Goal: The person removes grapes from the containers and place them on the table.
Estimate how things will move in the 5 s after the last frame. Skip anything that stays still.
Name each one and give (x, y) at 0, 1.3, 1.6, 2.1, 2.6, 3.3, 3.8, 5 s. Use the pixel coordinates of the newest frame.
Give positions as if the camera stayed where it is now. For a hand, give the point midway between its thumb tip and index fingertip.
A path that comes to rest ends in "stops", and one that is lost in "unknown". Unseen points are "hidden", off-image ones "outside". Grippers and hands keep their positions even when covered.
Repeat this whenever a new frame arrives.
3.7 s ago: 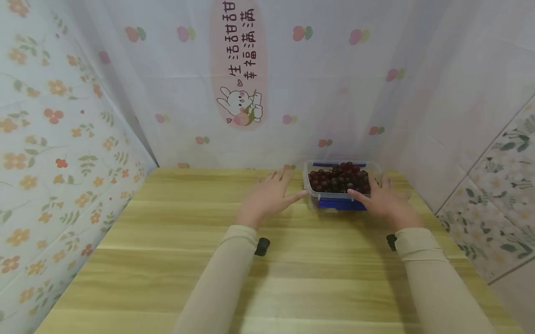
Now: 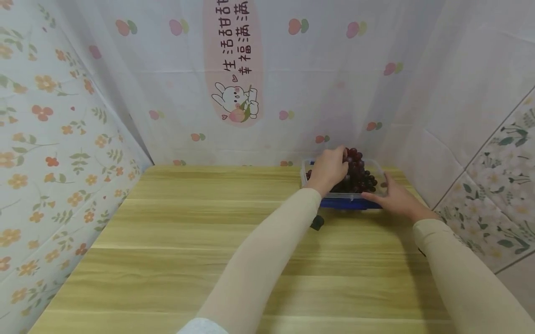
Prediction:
dark red-purple grape bunch: (351, 162) (318, 137) (304, 135) (277, 144) (247, 157) (191, 178) (164, 199) (154, 209)
left hand: (350, 161) (316, 131) (301, 129) (275, 140) (243, 154) (189, 177) (160, 196) (146, 205)

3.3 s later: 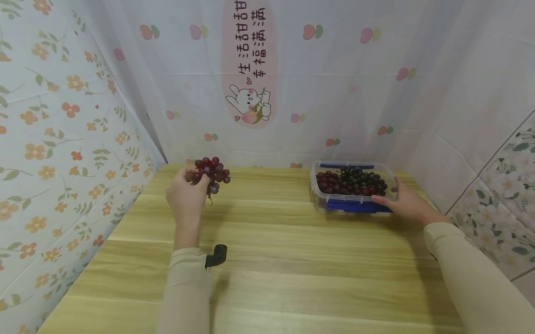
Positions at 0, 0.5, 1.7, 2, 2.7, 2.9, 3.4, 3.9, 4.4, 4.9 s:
dark red-purple grape bunch: (210, 173) (183, 193) (173, 202) (176, 202) (178, 192) (178, 189) (181, 187) (176, 191) stops
left hand: (203, 175) (175, 192) (161, 200) (164, 195) (170, 192) (169, 188) (171, 192) (179, 176) (218, 164) (272, 162)

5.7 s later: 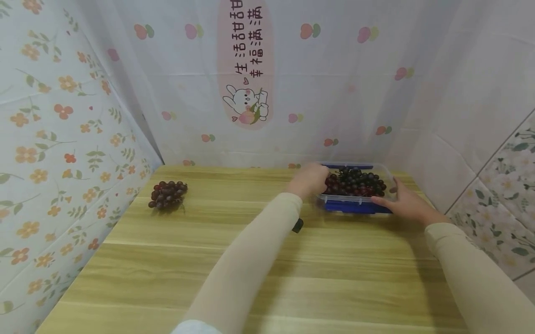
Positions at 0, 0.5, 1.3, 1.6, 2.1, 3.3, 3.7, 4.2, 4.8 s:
dark red grape bunch: (333, 185) (335, 186) (334, 187) (334, 186) (335, 186) (331, 169) (315, 158) (290, 164) (278, 174)
left hand: (329, 183) (332, 187) (333, 186) (331, 189) (330, 190) (335, 160) (317, 150) (292, 157) (277, 169)

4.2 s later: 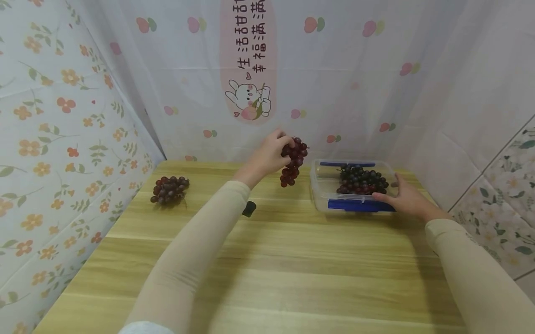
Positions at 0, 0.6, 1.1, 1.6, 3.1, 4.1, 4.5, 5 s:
dark red grape bunch: (293, 161) (280, 170) (273, 175) (270, 188) (268, 189) (269, 188) (259, 186) (256, 187)
left hand: (294, 153) (279, 165) (272, 174) (268, 185) (276, 192) (281, 194) (270, 191) (268, 191)

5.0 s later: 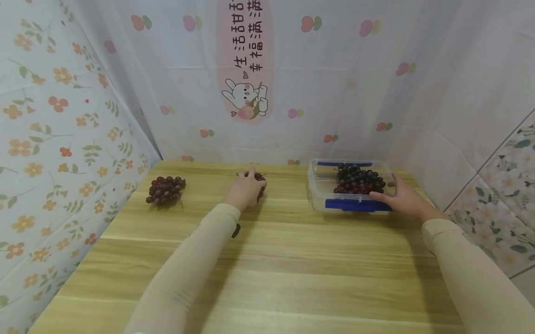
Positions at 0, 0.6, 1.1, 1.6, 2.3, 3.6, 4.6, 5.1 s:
bright red grape bunch: (356, 187) (356, 187) (356, 187) (356, 187) (356, 187) (360, 188) (358, 178) (359, 170)
left hand: (265, 191) (265, 194) (276, 188) (310, 182) (356, 192) (354, 184) (359, 166) (360, 152)

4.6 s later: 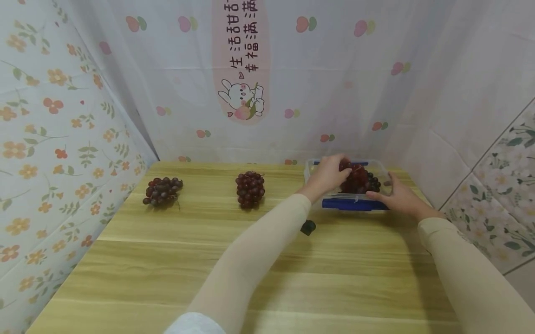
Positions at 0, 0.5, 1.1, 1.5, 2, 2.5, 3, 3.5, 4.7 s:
bright red grape bunch: (354, 177) (355, 170) (356, 159) (353, 154) (349, 158) (333, 172) (317, 184) (279, 184) (185, 196)
left hand: (355, 165) (356, 152) (355, 141) (350, 137) (344, 139) (326, 155) (305, 172) (263, 176) (164, 193)

